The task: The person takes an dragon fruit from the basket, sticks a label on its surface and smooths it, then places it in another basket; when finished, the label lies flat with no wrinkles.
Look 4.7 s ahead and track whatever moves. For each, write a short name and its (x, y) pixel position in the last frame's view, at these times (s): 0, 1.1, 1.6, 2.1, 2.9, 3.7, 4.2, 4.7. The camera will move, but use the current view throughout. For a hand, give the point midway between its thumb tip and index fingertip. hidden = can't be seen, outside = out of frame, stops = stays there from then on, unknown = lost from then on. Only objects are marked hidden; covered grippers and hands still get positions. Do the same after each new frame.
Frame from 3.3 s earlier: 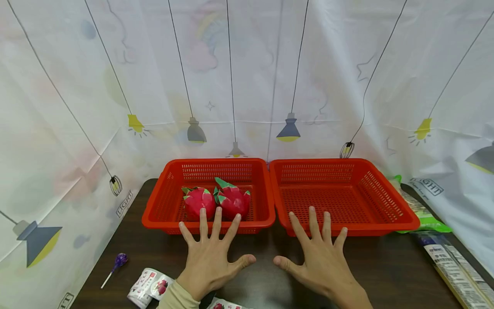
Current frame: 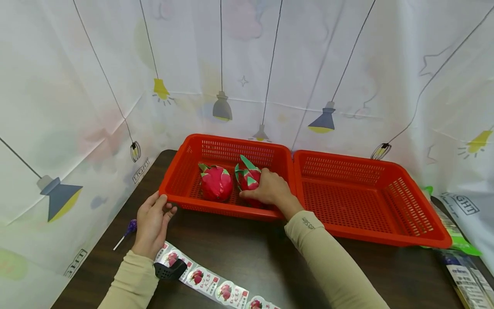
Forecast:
dragon fruit with dark green leaves: (251, 182) (316, 225) (320, 287) (317, 287) (312, 276) (309, 276) (308, 278) (309, 280)
roll strip of fruit labels: (190, 274) (190, 274) (190, 274) (190, 274) (190, 274) (190, 269) (190, 269) (183, 262)
white dragon fruit sticker label: (261, 304) (261, 304) (261, 304) (261, 304) (261, 304) outside (265, 300) (265, 289)
white dragon fruit sticker label: (231, 294) (231, 294) (231, 294) (231, 294) (231, 294) (236, 298) (240, 292) (237, 284)
left hand: (175, 190) (174, 189) (175, 190) (174, 190) (182, 202) (243, 293) (244, 290) (243, 282)
right hand: (259, 184) (319, 217) (327, 280) (326, 274) (318, 259) (316, 261) (314, 260) (312, 258)

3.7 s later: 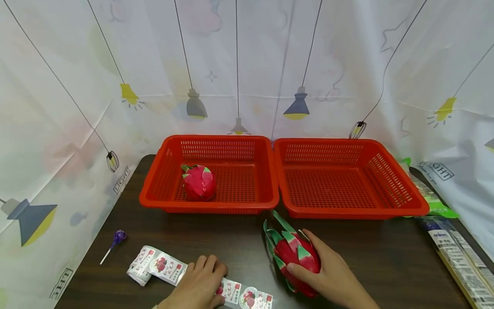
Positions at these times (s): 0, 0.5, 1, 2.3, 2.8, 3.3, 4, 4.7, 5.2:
dragon fruit with dark green leaves: (296, 259) (295, 262) (294, 263) (287, 262) (287, 262) (287, 262) (287, 262) (287, 262) (289, 273)
roll strip of fruit labels: (175, 270) (175, 271) (164, 265) (163, 264) (163, 264) (153, 269) (156, 275) (163, 278) (163, 278)
white dragon fruit sticker label: (255, 300) (256, 289) (253, 278) (246, 299) (243, 303) outside (265, 292) (289, 271) (297, 262)
white dragon fruit sticker label: (229, 291) (232, 285) (226, 278) (221, 297) (219, 300) (210, 296) (211, 294) (206, 290) (203, 288)
left hand: (236, 286) (236, 282) (233, 275) (244, 272) (241, 282) (231, 281) (239, 265) (290, 255) (297, 244)
right hand: (303, 244) (301, 244) (298, 242) (254, 288) (251, 296) (254, 300) (273, 280) (306, 271) (312, 259)

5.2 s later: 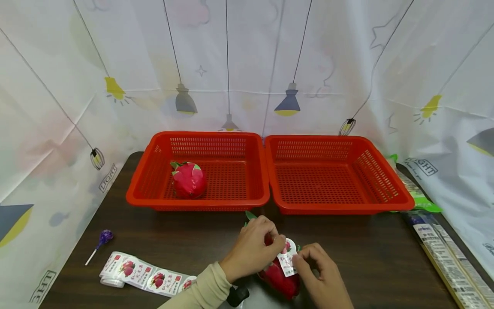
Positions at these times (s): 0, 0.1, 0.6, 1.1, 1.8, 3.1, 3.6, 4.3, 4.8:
dragon fruit with dark green leaves: (279, 269) (278, 268) (278, 268) (278, 268) (280, 268) (277, 263) (272, 270) (331, 190) (349, 165)
white dragon fruit sticker label: (287, 257) (286, 256) (285, 255) (284, 255) (283, 255) (279, 260) (273, 265) (333, 186) (354, 158)
left hand: (288, 240) (287, 240) (286, 238) (286, 231) (281, 230) (285, 255) (276, 260) (333, 186) (356, 161)
right hand: (301, 255) (300, 254) (300, 254) (301, 252) (298, 245) (406, 208) unknown

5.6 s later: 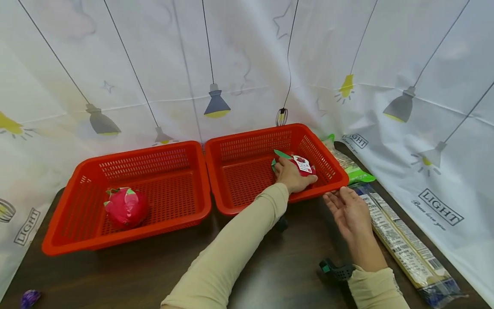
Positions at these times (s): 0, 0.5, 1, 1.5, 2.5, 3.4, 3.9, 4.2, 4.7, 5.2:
dragon fruit with light green leaves: (127, 207) (127, 207) (127, 207) (127, 207) (127, 207) (127, 206) (136, 192) (189, 262) (237, 267) (234, 264)
left hand: (304, 165) (305, 168) (284, 160) (86, 258) (68, 237) (70, 238) stops
right hand: (346, 181) (346, 181) (345, 180) (345, 189) (143, 193) (141, 201) (151, 189) (206, 244) (252, 254) (251, 252)

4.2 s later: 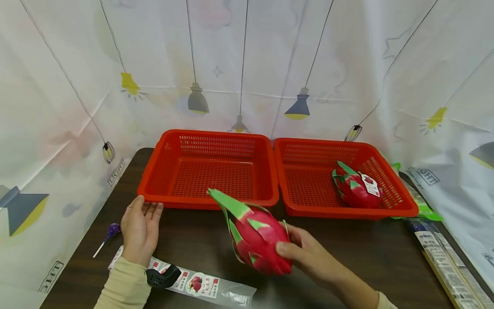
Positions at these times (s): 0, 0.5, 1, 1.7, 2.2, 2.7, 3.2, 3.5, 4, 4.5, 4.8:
dragon fruit with light green leaves: (259, 240) (288, 262) (287, 259) (278, 262) (274, 260) stops
roll strip of fruit labels: (180, 278) (180, 278) (180, 278) (180, 278) (179, 280) (159, 264) (165, 259) (164, 257) (159, 260) (151, 260) (147, 260)
white dragon fruit sticker label: (201, 284) (201, 284) (201, 284) (201, 284) (203, 286) (203, 277) (214, 282) (210, 285) (204, 307) outside outside
left hand: (155, 191) (155, 192) (156, 193) (198, 250) (201, 283) (202, 275) (214, 278) (212, 280) (208, 277) (204, 288) (203, 287)
right hand: (276, 229) (303, 255) (304, 252) (296, 251) (292, 251) (308, 243) (230, 272) (219, 275) (214, 298) stops

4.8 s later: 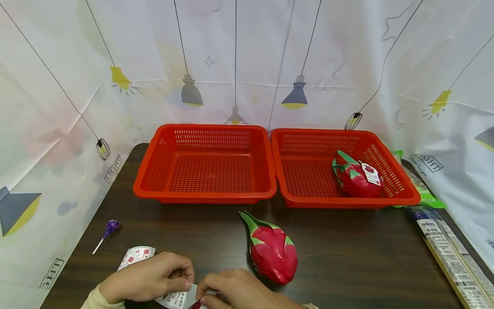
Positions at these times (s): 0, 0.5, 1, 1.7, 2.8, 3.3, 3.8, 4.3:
roll strip of fruit labels: (140, 257) (135, 258) (129, 262) (141, 264) (161, 268) stops
white dragon fruit sticker label: (198, 305) (202, 301) (210, 303) (238, 291) (259, 253) (264, 249) stops
left hand: (201, 281) (198, 277) (193, 265) (212, 248) (263, 243) (268, 239) (269, 235) (269, 230)
right hand: (210, 294) (211, 296) (222, 292) (252, 275) (276, 264) (280, 260) (282, 257) (286, 254)

